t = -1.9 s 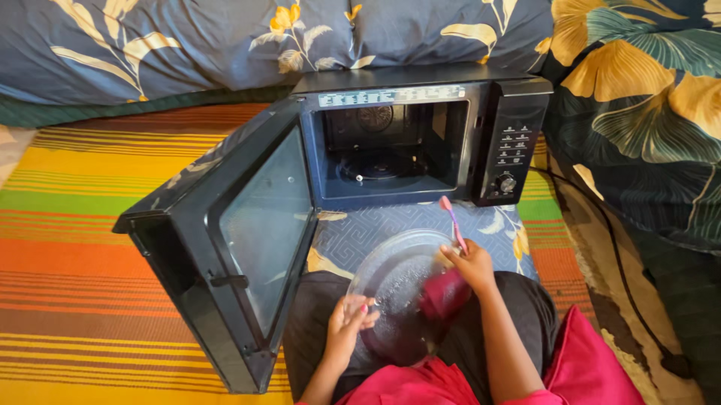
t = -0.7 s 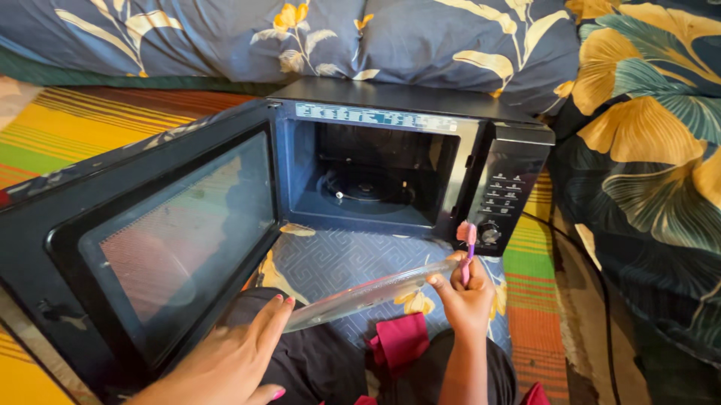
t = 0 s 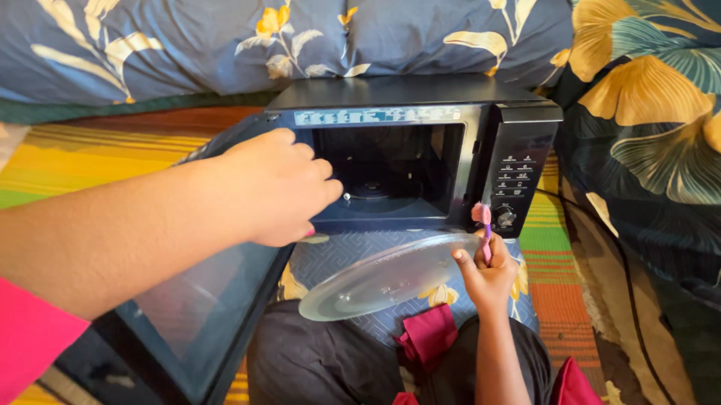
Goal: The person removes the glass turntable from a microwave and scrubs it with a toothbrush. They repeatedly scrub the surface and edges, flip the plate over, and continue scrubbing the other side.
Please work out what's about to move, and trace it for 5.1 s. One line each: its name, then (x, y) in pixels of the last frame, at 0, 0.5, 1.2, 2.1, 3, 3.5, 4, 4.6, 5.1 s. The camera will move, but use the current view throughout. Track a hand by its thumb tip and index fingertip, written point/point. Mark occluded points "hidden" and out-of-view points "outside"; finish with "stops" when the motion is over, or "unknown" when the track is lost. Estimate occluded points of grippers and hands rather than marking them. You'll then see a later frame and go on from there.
round glass turntable plate: (389, 277) (377, 261) (371, 259) (374, 244) (371, 239) (364, 241) (366, 237) (364, 232) (360, 230)
pink and purple toothbrush: (487, 234) (481, 227) (477, 219) (464, 198) (442, 204) (445, 221) (448, 230) (418, 203) (436, 209)
left hand: (305, 240)/(315, 200) (361, 290)/(378, 219) (331, 244)/(335, 233) (338, 248)/(370, 198) (338, 249)/(329, 222) (330, 268)/(323, 227) (334, 251)/(346, 231) (330, 219)/(343, 200) (328, 218)/(332, 193)
right hand: (453, 249)/(474, 244) (451, 240)/(470, 236) (438, 234)/(459, 228) (433, 216)/(459, 207) (427, 223)/(454, 212) (426, 231)/(454, 217) (428, 230)/(454, 215) (416, 222)/(445, 193) (452, 234)/(450, 221)

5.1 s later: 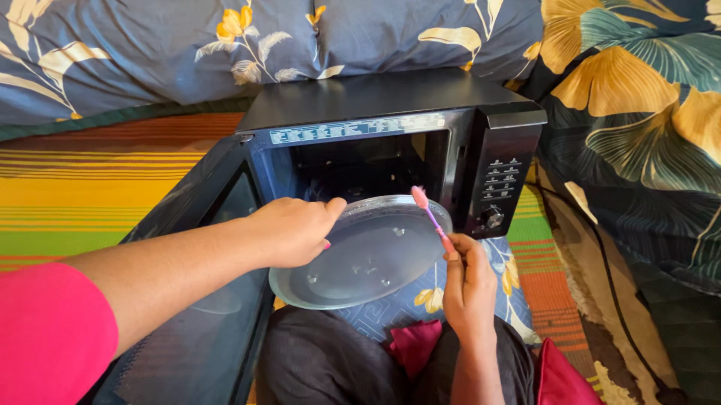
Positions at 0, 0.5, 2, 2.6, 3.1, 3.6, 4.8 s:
round glass turntable plate: (360, 253) (362, 252) (358, 254) (356, 255) (355, 258) (353, 255) (345, 255)
pink and purple toothbrush: (436, 225) (401, 224) (385, 221) (369, 233) (365, 222) (349, 245) (383, 221)
left hand: (326, 244)/(328, 216) (332, 246)/(328, 212) (328, 234)/(321, 215) (323, 234)/(318, 214) (324, 237)/(317, 212) (318, 235)/(323, 219) (309, 244)/(304, 213)
right hand: (454, 249)/(452, 236) (418, 255)/(417, 227) (403, 263)/(396, 229) (391, 271)/(383, 240) (382, 251)/(379, 229) (360, 261)/(365, 259) (390, 238)/(394, 235)

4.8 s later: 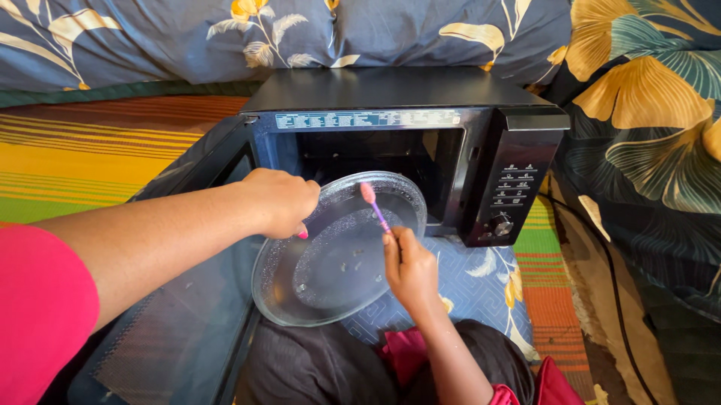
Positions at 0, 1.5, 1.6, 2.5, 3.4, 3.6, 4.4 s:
round glass turntable plate: (339, 250) (335, 248) (337, 248) (350, 265) (344, 254) (344, 256) (335, 255)
pink and purple toothbrush: (381, 218) (384, 216) (373, 223) (375, 237) (409, 213) (416, 212) (418, 207)
left hand: (301, 236)/(300, 204) (305, 224)/(310, 204) (306, 225)/(312, 204) (325, 261)/(345, 220) (314, 241)/(320, 208) stops
right hand: (386, 237)/(391, 233) (379, 238)/(391, 205) (368, 245)/(379, 211) (374, 264)/(387, 231) (406, 249)/(416, 204) (412, 248)/(424, 201) (414, 244)/(423, 195)

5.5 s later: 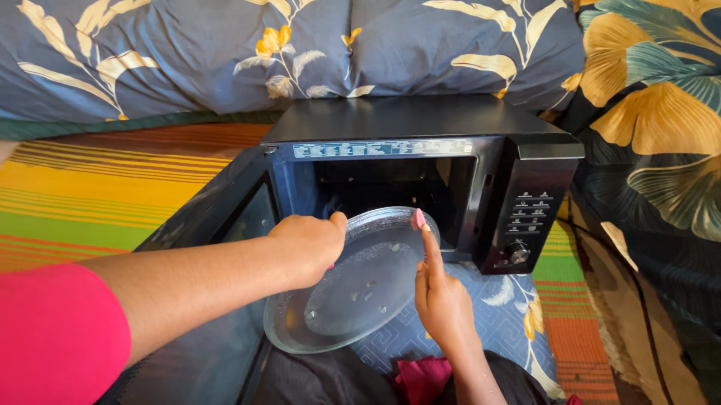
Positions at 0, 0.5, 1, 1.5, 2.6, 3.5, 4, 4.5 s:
round glass turntable plate: (351, 281) (352, 282) (353, 282) (352, 281) (370, 299) (365, 292) (358, 285) (356, 285)
pink and purple toothbrush: (422, 233) (424, 233) (424, 234) (424, 235) (435, 264) (424, 251) (404, 255) (406, 255)
left hand: (316, 260)/(327, 233) (318, 262)/(326, 233) (315, 261)/(326, 235) (314, 261)/(325, 236) (362, 299)/(365, 266) (349, 283)/(350, 253) (334, 270)/(336, 240) (330, 269)/(334, 241)
right hand: (420, 268)/(432, 227) (420, 268)/(433, 228) (420, 270)/(433, 228) (418, 271)/(433, 229) (428, 295)/(449, 254) (421, 292)/(433, 245) (407, 294)/(413, 248) (405, 294)/(420, 245)

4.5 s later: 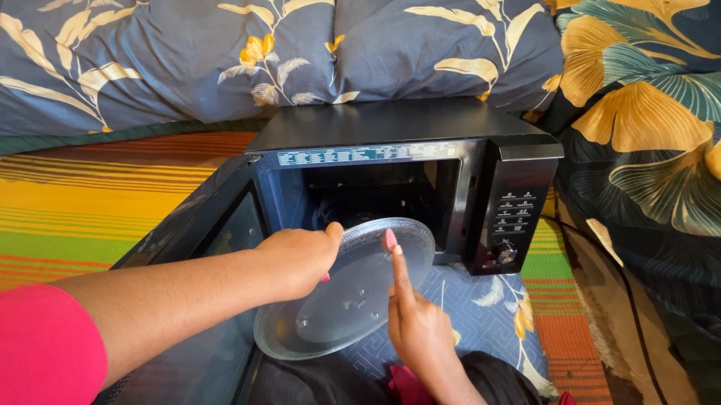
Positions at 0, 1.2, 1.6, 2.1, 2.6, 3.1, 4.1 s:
round glass turntable plate: (345, 289) (355, 304) (367, 306) (367, 295) (397, 305) (366, 305) (365, 300)
pink and purple toothbrush: (394, 258) (448, 239) (472, 243) (481, 239) (495, 296) (424, 316) (391, 290)
left hand: (319, 274)/(322, 246) (339, 300)/(354, 271) (356, 308)/(363, 277) (354, 294)/(351, 263) (393, 325)/(416, 291) (374, 324)/(393, 289) (359, 296)/(376, 267)
right hand: (394, 297)/(407, 247) (424, 259)/(443, 228) (440, 275)/(453, 262) (444, 265)/(453, 259) (444, 303)/(468, 283) (399, 311)/(438, 265) (392, 319)/(399, 279)

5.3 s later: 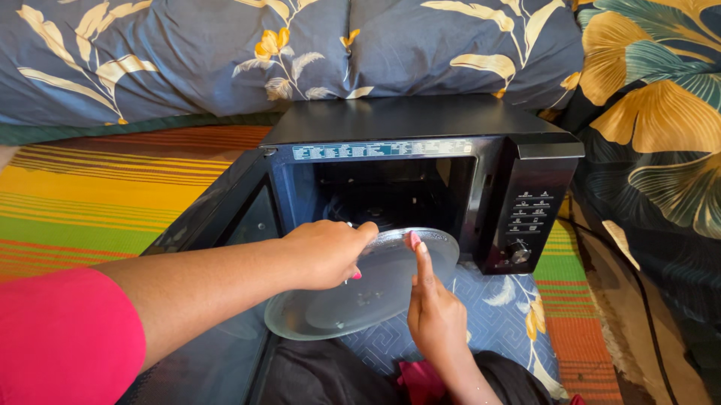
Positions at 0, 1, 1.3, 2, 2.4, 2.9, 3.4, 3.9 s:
round glass turntable plate: (363, 286) (360, 282) (359, 282) (351, 279) stops
pink and purple toothbrush: (418, 252) (423, 245) (423, 245) (441, 250) (424, 308) (390, 304) (391, 270) (404, 263)
left hand: (358, 275)/(359, 245) (353, 273)/(354, 240) (351, 273)/(352, 239) (343, 264)/(340, 229) (335, 262)/(335, 225) (329, 263)/(335, 224) (333, 263)/(333, 224) (344, 268)/(347, 231)
right hand: (416, 281)/(426, 244) (419, 276)/(433, 237) (418, 275)/(433, 237) (424, 279)/(455, 237) (421, 308)/(426, 279) (390, 332)/(406, 290) (393, 302)/(399, 276) (411, 304)/(411, 269)

